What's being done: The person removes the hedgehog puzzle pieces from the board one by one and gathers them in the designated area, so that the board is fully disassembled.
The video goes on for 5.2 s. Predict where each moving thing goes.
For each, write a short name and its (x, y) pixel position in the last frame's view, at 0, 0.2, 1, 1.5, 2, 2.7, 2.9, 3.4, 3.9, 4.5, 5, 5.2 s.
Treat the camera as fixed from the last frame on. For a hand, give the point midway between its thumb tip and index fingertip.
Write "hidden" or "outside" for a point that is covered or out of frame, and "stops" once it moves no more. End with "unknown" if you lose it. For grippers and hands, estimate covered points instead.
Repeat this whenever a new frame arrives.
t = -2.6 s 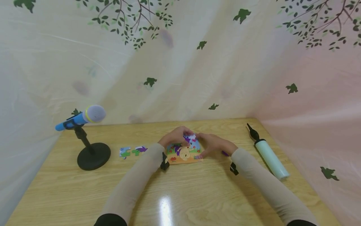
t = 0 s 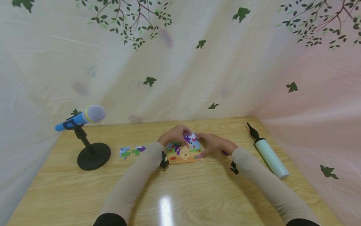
puzzle piece with white cloud and pink butterfly: (192, 139) (192, 138) (192, 138) (192, 137) (192, 137) (190, 137) (189, 136) (181, 136) (160, 143) (155, 148) stops
left hand: (190, 140) (191, 139) (192, 140) (194, 140) (193, 139) (190, 136) (188, 135) (182, 135) (161, 142) (156, 147) stops

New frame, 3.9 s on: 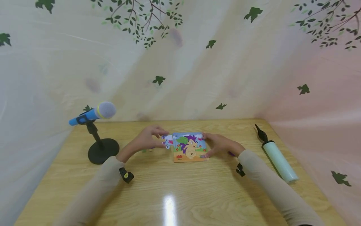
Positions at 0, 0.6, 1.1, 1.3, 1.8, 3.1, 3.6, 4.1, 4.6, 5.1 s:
puzzle piece with white cloud and pink butterfly: (168, 141) (162, 146) stops
left hand: (168, 140) (163, 145) (164, 146) (164, 146) (164, 147) (172, 141) (181, 146) (184, 147) stops
right hand: (203, 146) (204, 146) (204, 147) (204, 147) (204, 147) (203, 146) (203, 147) (203, 145) (202, 145) (197, 152)

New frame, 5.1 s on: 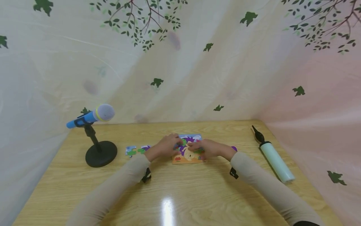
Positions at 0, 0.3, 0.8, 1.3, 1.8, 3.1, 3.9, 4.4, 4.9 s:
puzzle piece with purple spines and red flower: (179, 149) (179, 149) (179, 148) (179, 148) (178, 147) (169, 147) (147, 156) (134, 158) (129, 163)
left hand: (183, 149) (183, 149) (183, 148) (181, 148) (181, 148) (171, 146) (149, 157) (135, 159) (131, 166)

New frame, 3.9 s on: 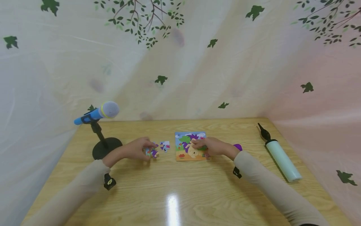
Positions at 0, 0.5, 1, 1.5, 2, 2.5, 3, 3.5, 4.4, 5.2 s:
puzzle piece with purple spines and red flower: (152, 153) (139, 155) (134, 160) stops
left hand: (153, 154) (140, 156) (136, 162) (135, 163) (136, 162) (135, 162) (136, 162) (138, 161) (177, 148) (194, 147)

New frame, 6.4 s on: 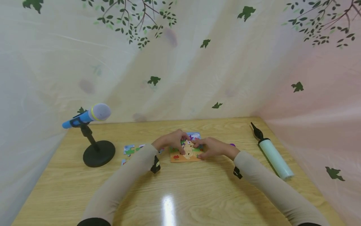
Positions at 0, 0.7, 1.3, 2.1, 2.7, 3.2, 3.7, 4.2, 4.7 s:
puzzle piece with tan hedgehog face: (188, 146) (188, 145) (188, 146) (164, 146) (144, 161) (142, 165) stops
left hand: (188, 147) (189, 146) (189, 145) (168, 145) (147, 159) (144, 162) stops

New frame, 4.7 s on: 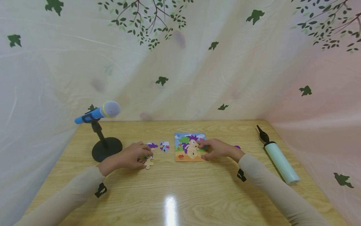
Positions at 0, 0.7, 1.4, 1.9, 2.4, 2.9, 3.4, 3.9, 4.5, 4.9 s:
left hand: (150, 160) (150, 161) (156, 158) (187, 149) (200, 147) stops

